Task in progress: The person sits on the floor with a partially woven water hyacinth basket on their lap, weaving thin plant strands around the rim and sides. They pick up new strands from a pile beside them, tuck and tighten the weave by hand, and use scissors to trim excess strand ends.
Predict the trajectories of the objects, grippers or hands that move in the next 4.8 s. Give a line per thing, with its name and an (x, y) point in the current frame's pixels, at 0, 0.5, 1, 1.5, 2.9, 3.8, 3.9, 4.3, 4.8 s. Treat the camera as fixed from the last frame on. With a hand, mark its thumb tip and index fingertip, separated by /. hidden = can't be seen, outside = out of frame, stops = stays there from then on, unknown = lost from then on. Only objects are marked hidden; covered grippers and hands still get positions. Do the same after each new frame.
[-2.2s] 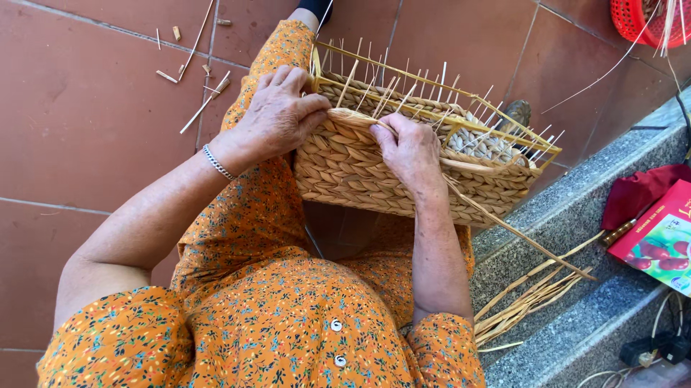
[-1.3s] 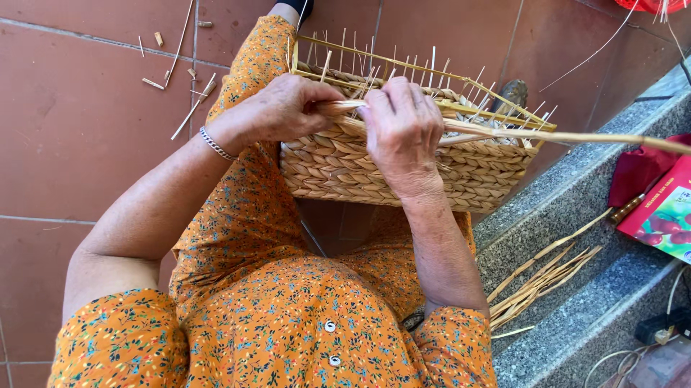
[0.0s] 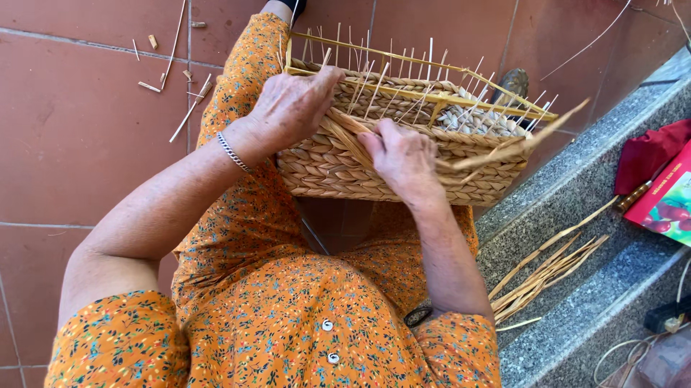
left hand: (327, 96)/(334, 75) (319, 103)/(339, 66) (337, 107)/(340, 107) (344, 147)/(339, 127) (349, 104)/(343, 69) (348, 87)/(351, 31) (326, 80)/(329, 32) (328, 81)/(321, 78) (325, 87)/(335, 41)
right hand: (363, 136)/(379, 137) (429, 155)/(448, 147) (362, 153)/(370, 144) (377, 107)/(380, 101) (450, 145)/(468, 140) (392, 132)/(407, 125) (378, 135)/(390, 120) (322, 107)/(321, 93) (381, 148)/(396, 129)

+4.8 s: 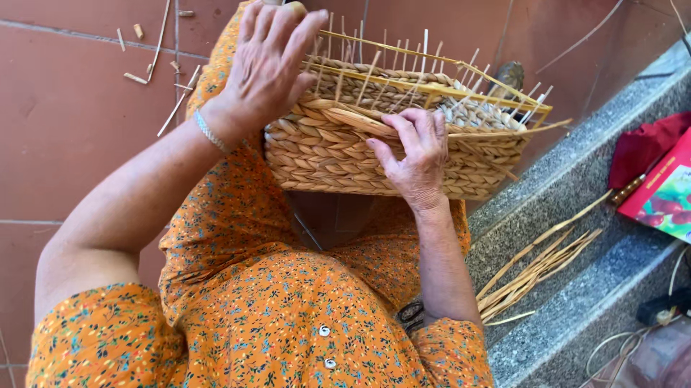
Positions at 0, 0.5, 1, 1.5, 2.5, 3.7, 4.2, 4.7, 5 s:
left hand: (311, 76)/(319, 27) (341, 109)/(343, 107) (358, 129)/(344, 113) (339, 133)/(339, 126) (351, 105)/(351, 91) (367, 129)/(363, 111) (353, 130)/(354, 122) (362, 102)/(357, 99) (363, 102)/(359, 95)
right hand: (371, 140)/(386, 120) (386, 144)/(401, 134) (395, 105)/(405, 104) (358, 110)/(388, 111) (362, 161)/(382, 137) (385, 116)/(388, 107) (370, 111)/(387, 115) (405, 142)/(421, 138) (388, 165)/(398, 161)

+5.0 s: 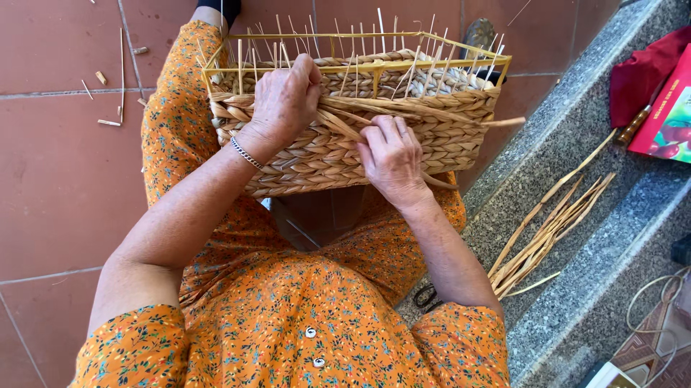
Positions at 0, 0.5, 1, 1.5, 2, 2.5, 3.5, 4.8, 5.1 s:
left hand: (319, 85)/(312, 78) (311, 90)/(308, 69) (325, 107)/(341, 90) (336, 102)/(330, 88) (327, 96)/(324, 88) (334, 91)/(331, 77) (348, 123)/(350, 106) (349, 91)/(348, 75) (374, 78)/(373, 68)
right hand: (355, 142)/(364, 135) (366, 95)/(380, 95) (373, 93)/(390, 87) (371, 84)/(383, 83) (354, 103)/(375, 103) (355, 134)/(382, 114) (356, 99)/(357, 95) (386, 119)/(412, 123) (386, 122)/(414, 126)

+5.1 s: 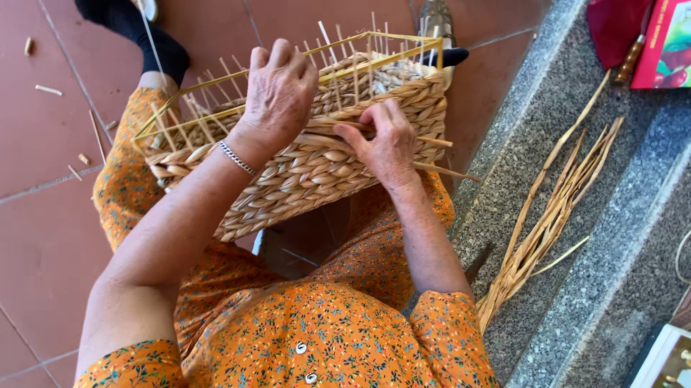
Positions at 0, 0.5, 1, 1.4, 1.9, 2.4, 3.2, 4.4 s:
woven water hyacinth basket: (304, 145) (302, 149) (314, 148) (299, 151) (300, 156) (301, 160) (292, 171) (292, 171)
black scissors: (476, 265) (476, 265) (476, 265) (476, 265) (476, 265) (476, 265) (476, 265) (474, 307)
long dried hyacinth strand: (548, 162) (548, 162) (548, 162) (548, 162) (548, 162) (506, 247) (453, 189) (444, 271)
left hand: (309, 89)/(305, 80) (336, 86)/(336, 90) (391, 61)/(389, 63) (385, 74)/(379, 76) unknown
right hand: (335, 130)/(367, 125) (335, 136)/(363, 132) (334, 136)/(361, 133) (316, 150)/(345, 143) (459, 208)/(465, 207) (493, 285)/(496, 288) (457, 195)/(449, 193) (472, 297)/(477, 295)

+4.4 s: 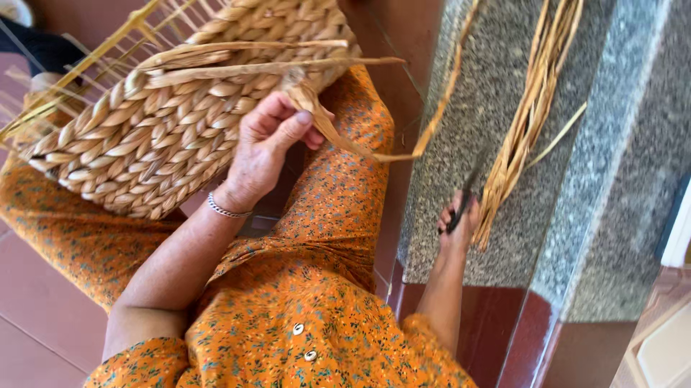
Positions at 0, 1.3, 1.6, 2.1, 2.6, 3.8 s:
black scissors: (463, 200) (323, 153) (317, 149) (438, 146) (465, 188) (322, 92)
long dried hyacinth strand: (389, 156) (401, 133) (403, 131) (369, 144) (328, 108) (405, 72)
left hand: (305, 117)/(306, 117) (300, 112)/(307, 114) (309, 125)/(316, 128) (258, 99)/(248, 71) (189, 110)/(173, 113) (377, 110)/(367, 107)
right hand: (458, 191)/(466, 189) (325, 189)/(343, 140) (329, 190)/(341, 135) (422, 153)/(438, 138) (443, 193)/(474, 186) (406, 76)/(391, 64)

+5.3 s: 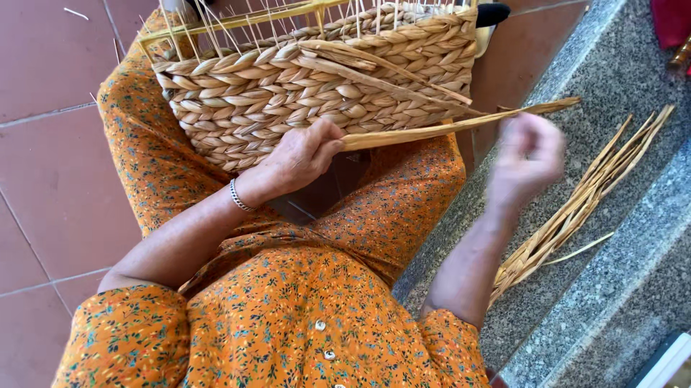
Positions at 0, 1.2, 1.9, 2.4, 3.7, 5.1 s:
woven water hyacinth basket: (313, 86) (308, 63) (311, 69) (305, 56) (313, 63) (312, 64)
long dried hyacinth strand: (443, 128) (415, 44) (408, 19) (424, 15) (417, 5) (453, 13)
left hand: (340, 143)/(338, 136) (295, 70)/(294, 59) (303, 35)/(291, 7) (301, 38)/(287, 22) outside/(291, 8) outside/(377, 2)
right hand: (503, 127)/(509, 123) (309, 45)/(325, 39) (378, 97)/(384, 80) (335, 30)/(342, 15) (308, 42)/(315, 15) (377, 15)/outside

